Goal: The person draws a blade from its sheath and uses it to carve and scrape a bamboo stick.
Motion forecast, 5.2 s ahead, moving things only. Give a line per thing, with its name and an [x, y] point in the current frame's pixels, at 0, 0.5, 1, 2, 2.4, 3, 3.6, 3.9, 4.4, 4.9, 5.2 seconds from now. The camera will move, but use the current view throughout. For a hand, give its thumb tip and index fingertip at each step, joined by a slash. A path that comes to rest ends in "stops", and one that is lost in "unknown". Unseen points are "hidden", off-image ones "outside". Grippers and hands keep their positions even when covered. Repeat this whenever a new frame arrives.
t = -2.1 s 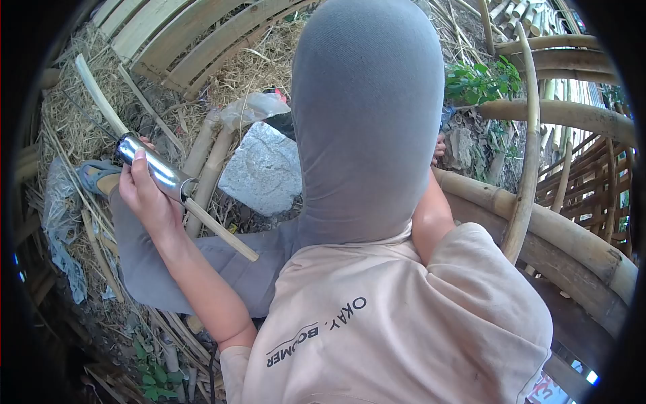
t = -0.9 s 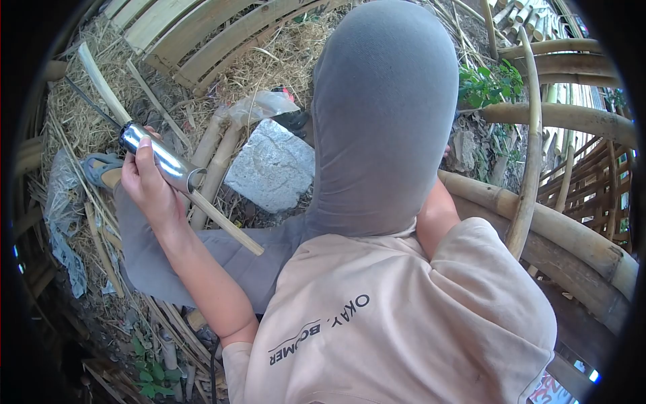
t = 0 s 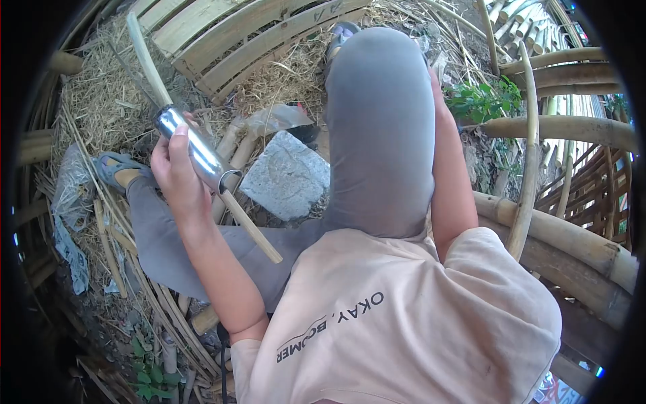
machete with shiny metal handle: [164, 116] [157, 112] [179, 94] [191, 108] [218, 115] [176, 120] [197, 113] [196, 113] [198, 112] [188, 115] [186, 120]
thin bamboo stick: [194, 151] [184, 154] [208, 163] [208, 147] [231, 154] [202, 159] [220, 155] [219, 155] [218, 152] [208, 159] [207, 164]
left hand: [178, 124]/[188, 117] [165, 121]/[177, 119] [188, 103]/[202, 105] [225, 126]/[224, 126] [256, 138]/[247, 129] [195, 135]/[197, 126] [218, 127]/[217, 120] [215, 128]/[215, 123] [219, 126]/[217, 119] [209, 131]/[211, 123] [207, 135]/[209, 128]
right hand: [392, 45]/[405, 31] [359, 150]/[358, 144] [387, 47]/[384, 56] [264, 186]/[235, 127] [274, 195]/[248, 136] [427, 141]/[454, 151] [423, 146]/[448, 157] [423, 146]/[448, 156] [428, 131]/[450, 143] [361, 163]/[373, 169] [355, 157]/[367, 163]

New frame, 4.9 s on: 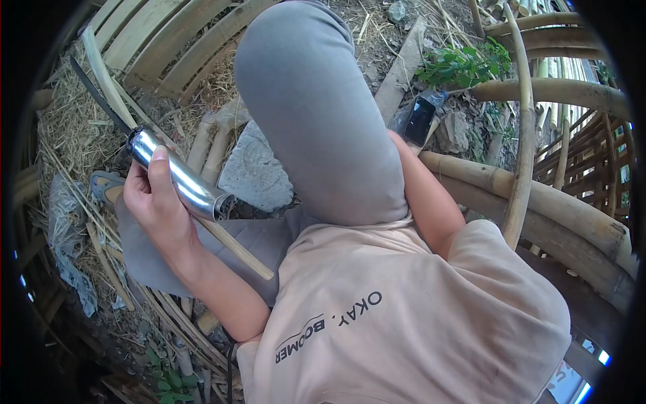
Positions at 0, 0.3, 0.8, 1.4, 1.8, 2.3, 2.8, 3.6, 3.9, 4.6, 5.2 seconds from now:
machete with shiny metal handle: [135, 137] [135, 143] [130, 142] [140, 103] [148, 85] hidden [128, 115] [143, 113] [154, 134] [158, 32] [146, 146]
thin bamboo stick: [164, 177] [164, 182] [162, 187] [181, 168] [198, 158] [175, 148] [152, 134] [170, 116] [176, 113] [170, 120] [177, 122]
left hand: [156, 149]/[161, 137] [156, 154]/[160, 143] [154, 152]/[163, 151] [185, 109]/[183, 120] [179, 96]/[196, 110] [147, 111]/[155, 97] [153, 125]/[158, 127] [179, 120]/[178, 127] [184, 120]/[184, 125] [178, 124]/[182, 134] [185, 122]/[184, 127]
right hand: [339, 143]/[353, 147] [331, 137]/[346, 141] outside/[366, 15] [203, 178]/[186, 141] [195, 129]/[198, 123] [76, 56]/[91, 60] [197, 71]/[216, 47] [210, 63]/[221, 54] [220, 61]/[219, 52] outside [213, 67]/[209, 64]

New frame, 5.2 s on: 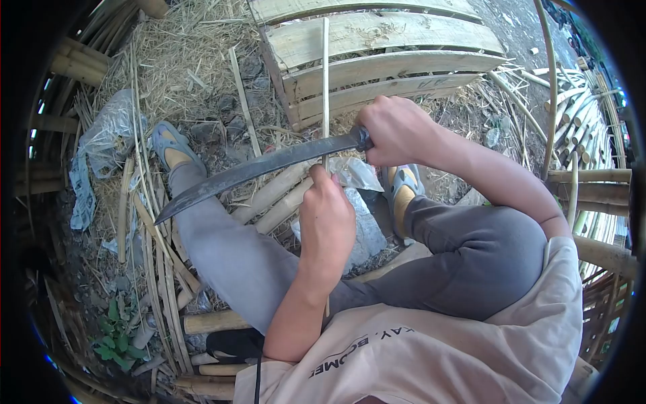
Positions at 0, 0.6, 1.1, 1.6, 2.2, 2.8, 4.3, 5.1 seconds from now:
machete with shiny metal handle: [273, 163] [290, 106] [273, 159] [294, 108] [296, 125] [312, 40] [425, 11] [286, 115]
thin bamboo stick: [326, 170] [322, 171] [323, 167] [330, 163] [331, 161] [309, 150] [314, 149] [331, 157]
left hand: [336, 177]/[328, 179] [329, 177]/[323, 183] [333, 180]/[327, 184] [337, 176]/[333, 184] [340, 171]/[334, 178] [320, 163]/[316, 177] [326, 165]/[323, 167] [341, 156]/[342, 169]
right hand: [381, 143]/[375, 134] [397, 103]/[389, 95] [384, 133]/[377, 125] [402, 105]/[397, 97] [402, 110]/[403, 100] [420, 69]/[419, 62] [443, 44]/[452, 40] [376, 138]/[385, 127]

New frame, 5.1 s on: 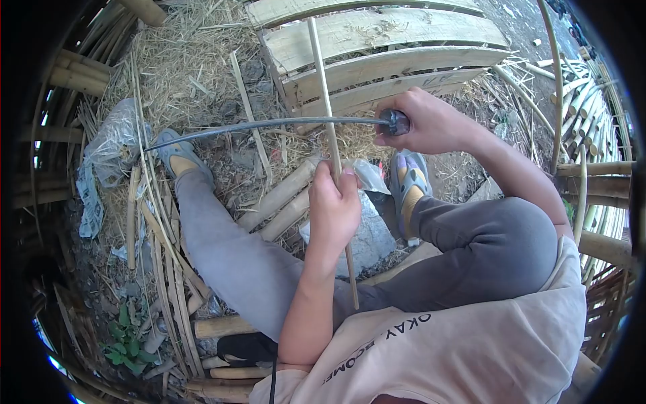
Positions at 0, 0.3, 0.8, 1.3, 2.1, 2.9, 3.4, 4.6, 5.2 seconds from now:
machete with shiny metal handle: [288, 121] [288, 120] [292, 124] [294, 107] [312, 58] [308, 11] [274, 101] [268, 94] outside
thin bamboo stick: [335, 162] [326, 161] [321, 172] [323, 166] [333, 169] [326, 163] [318, 165] [311, 163] [330, 170]
left hand: [345, 161]/[347, 174] [334, 155]/[334, 167] [326, 160]/[329, 175] [327, 153]/[333, 169] [334, 156]/[340, 175] [330, 166]/[336, 191] [326, 162]/[331, 175] [320, 163]/[326, 175] [332, 181]/[336, 198]
right hand: [381, 141]/[389, 129] [378, 133]/[399, 119] [397, 98]/[398, 87] [399, 110]/[396, 101] [419, 71]/[415, 62] [436, 38]/[427, 32] [398, 68]/[393, 55] [391, 73]/[385, 63] [458, 4]/[456, 7]

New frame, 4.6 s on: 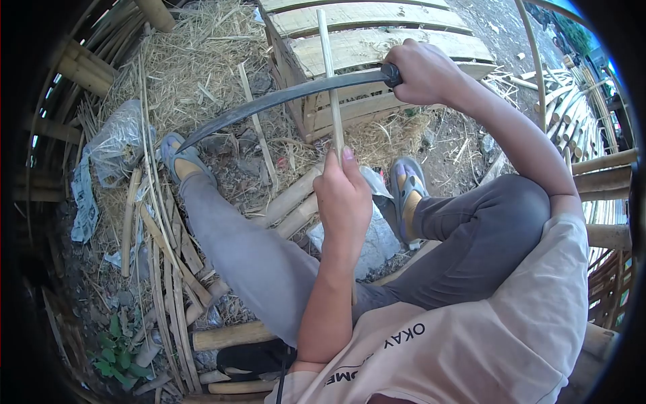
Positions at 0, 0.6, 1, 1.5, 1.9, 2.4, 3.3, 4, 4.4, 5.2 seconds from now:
machete with shiny metal handle: [298, 92] [435, 10] [310, 62] [333, 43] [328, 115] [319, 113] [325, 106] [348, 77] [316, 105] [329, 40]
thin bamboo stick: [339, 151] [359, 157] [340, 151] [364, 162] [360, 166] [360, 163] [358, 165] [361, 171] [357, 157] [358, 152]
left hand: [350, 150]/[351, 164] [362, 165]/[362, 182] [348, 148]/[350, 170] [370, 159]/[369, 174] [367, 157]/[365, 169] [365, 154]/[364, 170] [365, 146]/[367, 166] [367, 151]/[368, 173] stops
right hand: [405, 80]/[399, 73] [455, 25]/[453, 28] [413, 77]/[413, 70] [430, 61]/[428, 57] [418, 96]/[416, 92] [405, 101]/[408, 96] [421, 106]/[416, 102] [434, 91]/[430, 90] [421, 92]/[414, 83] [439, 54]/[438, 51]

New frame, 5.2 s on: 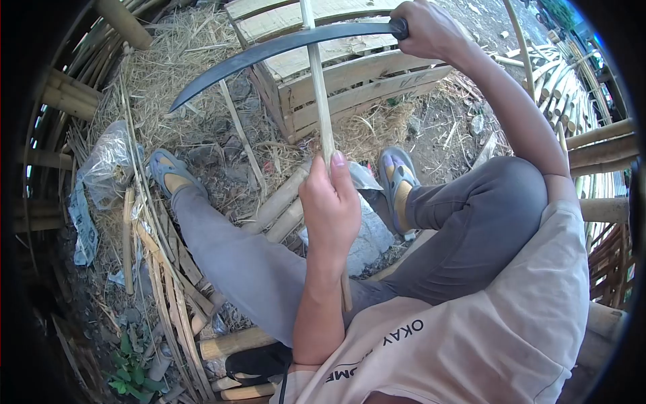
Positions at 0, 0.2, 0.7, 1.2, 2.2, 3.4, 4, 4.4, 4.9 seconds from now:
machete with shiny metal handle: [293, 40] [295, 44] [258, 95] [272, 70] [289, 59] [274, 148] [288, 149] [295, 59] [275, 77]
thin bamboo stick: [328, 151] [322, 150] [321, 155] [327, 153] [342, 167] [320, 166] [329, 159] [331, 162] [335, 163]
left hand: [338, 152]/[341, 172] [332, 157]/[335, 170] [327, 156]/[335, 160] [339, 160]/[340, 172] [350, 166]/[348, 183] [327, 163]/[329, 172] [337, 164]/[339, 174] [343, 167]/[346, 182] [346, 179]/[344, 192]
right hand: [408, 38]/[407, 35] [411, 30]/[410, 30] [375, 59]/[372, 50] [391, 44]/[390, 40] [396, 45]/[395, 41] [377, 99]/[370, 91] [385, 87]/[381, 79] [402, 64]/[394, 59] [398, 39]/[390, 34]

